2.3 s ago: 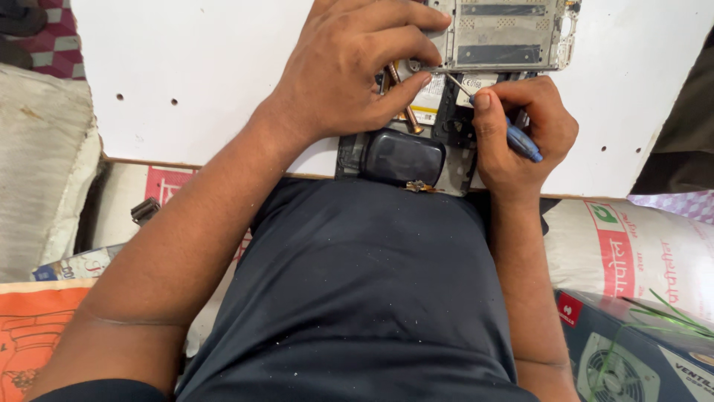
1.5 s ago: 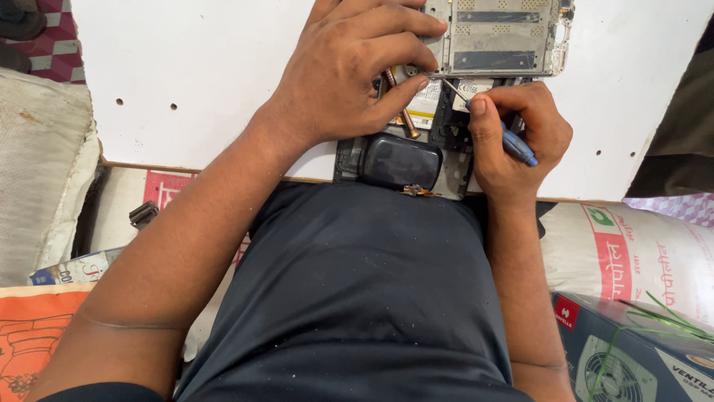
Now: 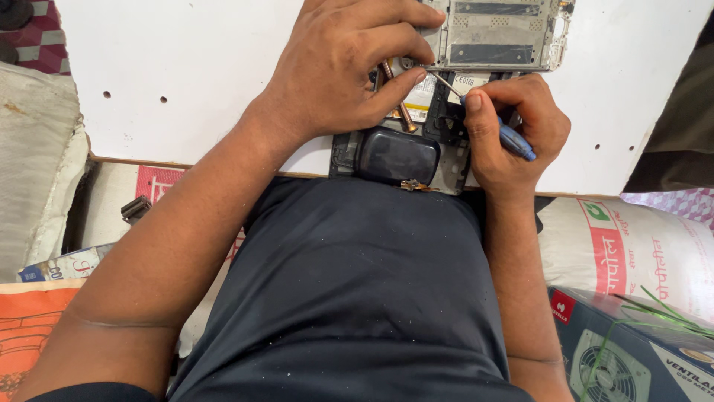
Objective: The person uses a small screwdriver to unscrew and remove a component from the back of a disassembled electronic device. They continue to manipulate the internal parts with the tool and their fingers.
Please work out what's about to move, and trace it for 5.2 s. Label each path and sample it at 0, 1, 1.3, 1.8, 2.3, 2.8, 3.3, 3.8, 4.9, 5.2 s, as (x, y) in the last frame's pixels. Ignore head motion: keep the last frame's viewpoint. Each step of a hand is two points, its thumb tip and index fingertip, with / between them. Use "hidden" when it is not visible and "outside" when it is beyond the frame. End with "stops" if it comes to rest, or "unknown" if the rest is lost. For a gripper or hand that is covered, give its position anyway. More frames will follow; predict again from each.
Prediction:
small blue-handled screwdriver: (485, 117) (484, 117) (485, 118) (485, 118) (484, 117) (483, 117) (486, 115) (514, 119) (513, 125) (512, 125)
grey metal phone frame: (480, 30) (478, 35) (479, 35) (479, 36) (477, 40) (476, 33) (475, 27) hidden (515, 30) (515, 28)
right hand: (474, 89)/(478, 102) (474, 89)/(477, 102) (475, 89)/(477, 99) (474, 90)/(477, 102) (475, 89)/(477, 101) (473, 90)/(475, 101) (473, 84)/(477, 97) (493, 88)/(501, 93) (493, 99)/(503, 102) (491, 98)/(502, 102)

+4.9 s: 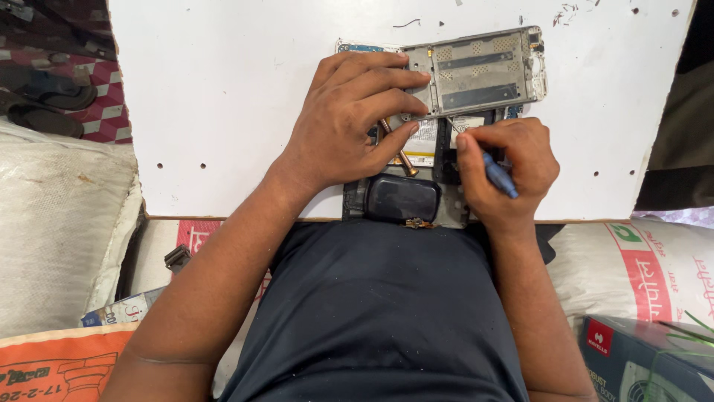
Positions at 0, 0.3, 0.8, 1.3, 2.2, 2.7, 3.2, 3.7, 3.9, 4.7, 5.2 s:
grey metal phone frame: (466, 76) (466, 75) (464, 76) (464, 73) (465, 77) (465, 77) (464, 78) (461, 80) (461, 80) (465, 102) (467, 93)
left hand: (416, 125)/(414, 117) (415, 125)/(414, 117) (413, 125)/(413, 118) (412, 125)/(411, 118) (412, 125)/(411, 119) (412, 125)/(412, 120) (412, 124)/(411, 118) (405, 123)/(404, 120) (405, 122)/(404, 121) (407, 119)/(407, 112) (399, 119)/(406, 113)
right hand: (462, 136)/(469, 139) (460, 135)/(468, 139) (456, 140)/(464, 144) (465, 132)/(474, 140) (463, 142)/(473, 153) (463, 136)/(473, 146) (464, 134)/(473, 146) (467, 130)/(474, 143) (467, 132)/(474, 141) (472, 127)/(476, 133) (469, 124)/(475, 131)

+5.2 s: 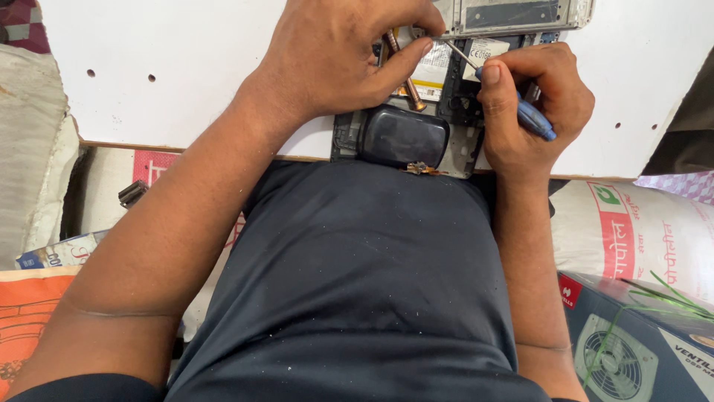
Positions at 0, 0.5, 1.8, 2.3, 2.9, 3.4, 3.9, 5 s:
small blue-handled screwdriver: (503, 93) (504, 93) (501, 95) (496, 100) (495, 102) (506, 96) (489, 105) (498, 90)
grey metal phone frame: (500, 13) (501, 9) (504, 5) (504, 0) outside outside outside (505, 25)
left hand: (408, 44)/(419, 36) (417, 41)/(423, 34) (417, 43)/(421, 38) (413, 43)/(420, 40) (417, 45)/(419, 40) (417, 44)/(420, 40) (421, 44)/(419, 43) (422, 38)/(421, 31)
right hand: (492, 59)/(496, 69) (492, 60)/(495, 73) (488, 65)/(493, 79) (488, 69)/(496, 84) (483, 69)/(492, 81) (485, 63)/(494, 78) (477, 76)/(486, 85) (482, 64)/(490, 73)

